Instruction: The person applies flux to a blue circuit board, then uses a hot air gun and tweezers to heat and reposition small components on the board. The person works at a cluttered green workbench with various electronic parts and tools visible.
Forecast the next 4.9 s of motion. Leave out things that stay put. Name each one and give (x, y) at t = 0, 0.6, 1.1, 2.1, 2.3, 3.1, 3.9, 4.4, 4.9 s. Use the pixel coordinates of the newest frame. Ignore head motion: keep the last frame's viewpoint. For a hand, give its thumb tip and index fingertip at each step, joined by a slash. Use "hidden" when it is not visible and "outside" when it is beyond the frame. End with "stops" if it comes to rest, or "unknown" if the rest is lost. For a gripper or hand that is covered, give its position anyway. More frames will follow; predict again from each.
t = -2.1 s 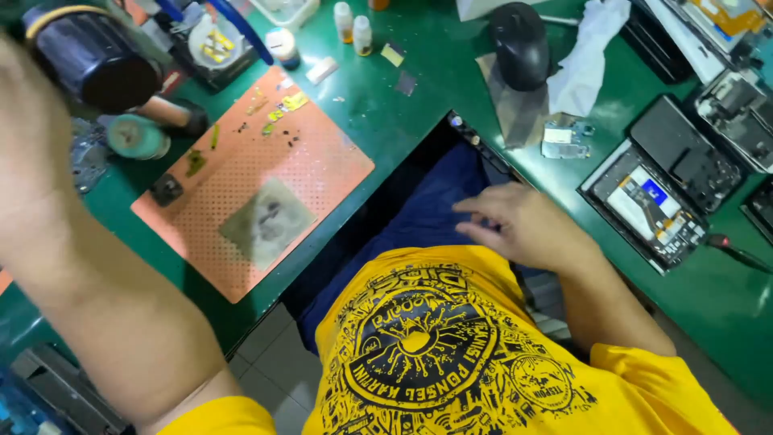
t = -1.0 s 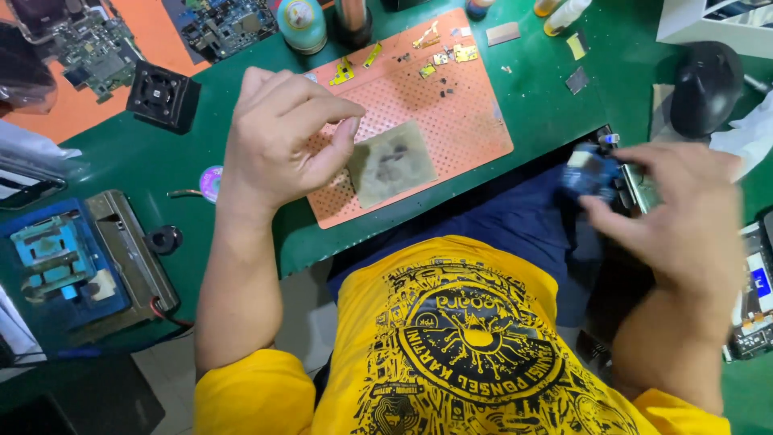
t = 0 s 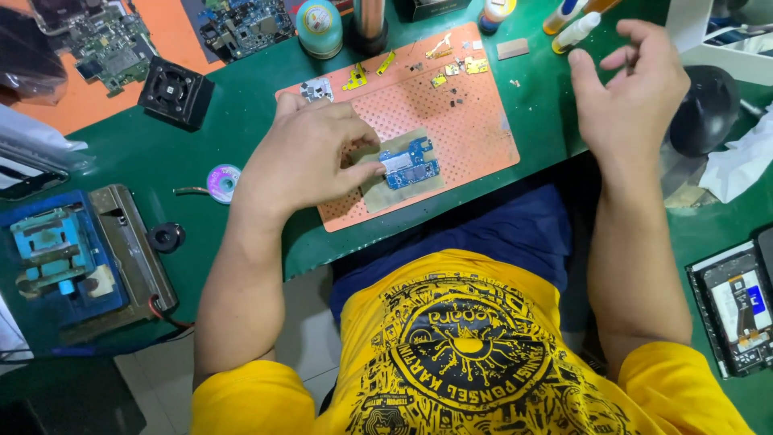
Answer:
blue circuit board: (408, 163) (409, 165) (404, 166) (401, 156) (399, 155) (386, 155) stops
small needle-tip bottle of amber flux: (563, 16) hidden hidden (551, 128) (486, 176) (459, 181) stops
small white-capped bottle of pale yellow liquid: (576, 31) outside hidden hidden hidden hidden hidden hidden hidden
left hand: (382, 171)/(369, 153) (379, 162)/(365, 158) (376, 160)/(363, 154) (391, 191)/(395, 147) (388, 187)/(395, 148) (388, 188)/(390, 148) (388, 180)/(401, 139) (380, 178)/(403, 137) (393, 182)/(404, 135)
right hand: (575, 53)/(610, 33) outside/(567, 3) outside (528, 123)/(550, 114) (487, 180)/(480, 156) (447, 183)/(453, 166) (440, 173)/(444, 161) (442, 174)/(445, 162) (446, 173)/(449, 163)

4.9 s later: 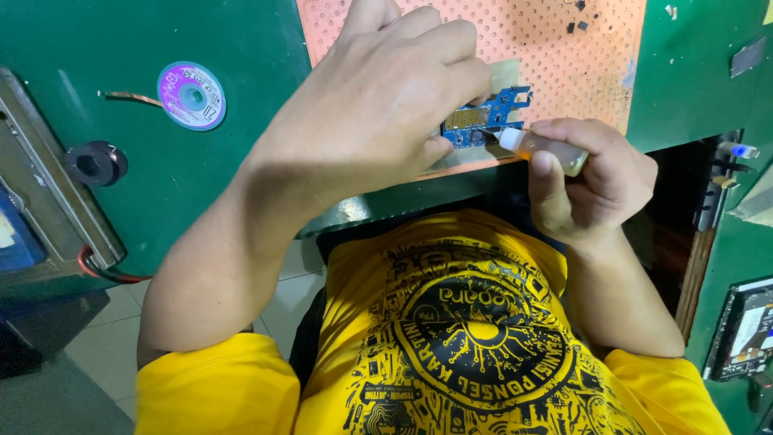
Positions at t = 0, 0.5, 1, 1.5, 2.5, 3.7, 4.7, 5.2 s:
small needle-tip bottle of amber flux: (543, 151) (538, 164) (534, 163) (534, 163) (529, 172) (518, 170) (565, 156) (567, 146)
left hand: (460, 150)/(503, 80) (448, 149)/(462, 99) (449, 152)/(461, 102) (454, 151)/(460, 104) (447, 143)/(454, 102) (444, 149)/(462, 94) (447, 142)/(464, 100) (458, 134)/(471, 100)
right hand: (546, 154)/(545, 133) (533, 176)/(544, 147) (528, 173)/(536, 146) (530, 172)/(537, 149) (526, 180)/(531, 155) (514, 179)/(521, 152) (566, 163)/(570, 137) (572, 151)/(567, 127)

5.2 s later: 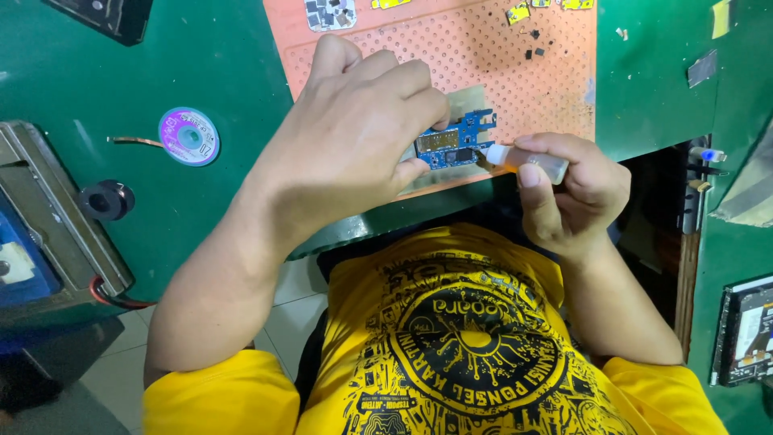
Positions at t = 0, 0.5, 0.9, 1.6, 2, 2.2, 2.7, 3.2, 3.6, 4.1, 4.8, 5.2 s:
small needle-tip bottle of amber flux: (528, 162) (527, 161) (539, 170) (518, 181) (521, 181) (512, 179) (500, 175) (513, 174) (514, 172) (520, 170) (589, 153) (761, 43)
left hand: (425, 157)/(433, 127) (426, 163)/(436, 129) (423, 161)/(434, 125) (424, 170)/(432, 127) (425, 165)/(434, 125) (425, 165)/(431, 127) (425, 167)/(428, 131) (427, 171)/(434, 124) (429, 174)/(436, 123) (430, 173)/(434, 125) (435, 133)/(424, 119) (412, 124)/(430, 116)
right hand: (531, 167)/(528, 145) (531, 165)/(528, 143) (542, 174)/(536, 152) (513, 185)/(516, 164) (518, 186)/(518, 163) (507, 188)/(508, 164) (496, 185)/(500, 159) (513, 178)/(512, 155) (512, 177)/(511, 154) (520, 173)/(518, 153) (601, 174)/(615, 143) (738, 60)/outside

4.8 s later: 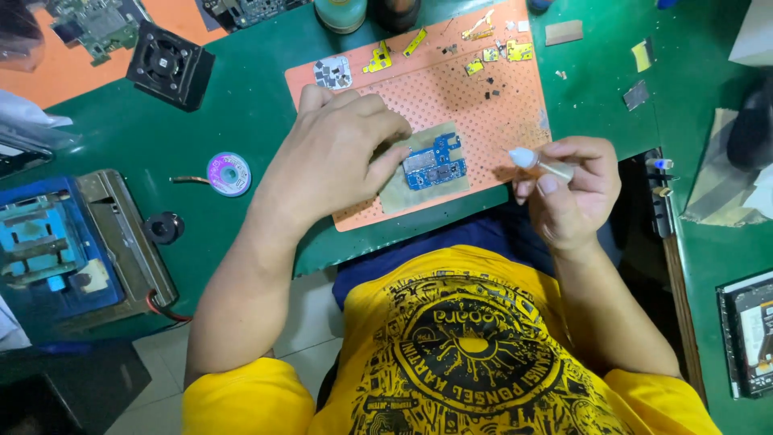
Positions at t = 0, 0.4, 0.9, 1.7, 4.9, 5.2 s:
small needle-tip bottle of amber flux: (541, 166) (653, 71) (640, 7) (629, 11) stops
left hand: (410, 155)/(402, 147) (391, 149)/(405, 143) (393, 138)/(398, 138) (416, 125)/(381, 154) unknown
right hand: (546, 178)/(557, 155) (639, 85)/(674, 63) (627, 29)/outside outside outside outside

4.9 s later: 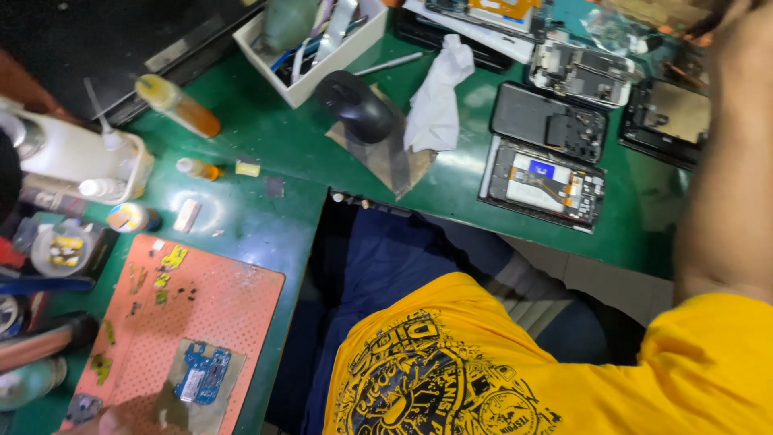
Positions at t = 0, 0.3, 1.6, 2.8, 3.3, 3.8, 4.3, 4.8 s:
long metal tweezers: hidden hidden hidden outside (187, 213) (171, 360) (192, 375) (163, 381)
right hand: outside/(753, 14) outside/(633, 13) (307, 3)/(304, 2) outside (193, 265)/(171, 211) (165, 406)/(153, 385) (179, 403)/(170, 389) (165, 412)/(160, 393)

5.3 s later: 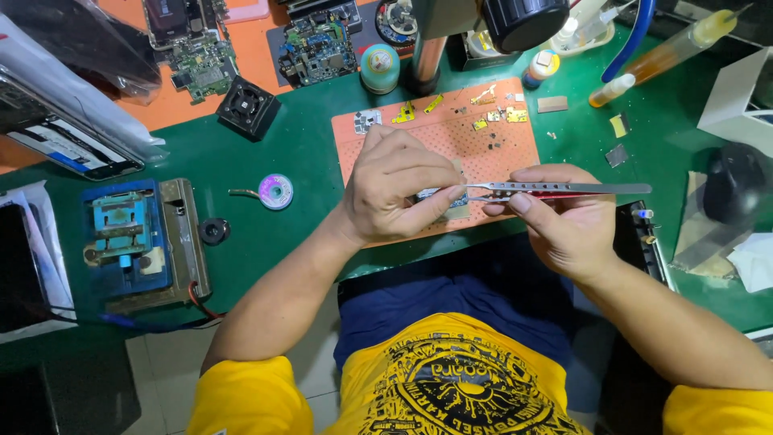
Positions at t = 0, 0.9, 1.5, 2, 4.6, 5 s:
long metal tweezers: (556, 188) (548, 191) (552, 188) (543, 196) (530, 182) (531, 184)
left hand: (459, 180)/(455, 181) (460, 183)/(460, 180) (452, 188)/(456, 163) (466, 190)/(475, 182) unknown
right hand: (515, 200)/(517, 176) (522, 192)/(515, 182) (518, 190)/(517, 179) (504, 197)/(504, 188) (505, 197)/(500, 183) (505, 181)/(491, 165)

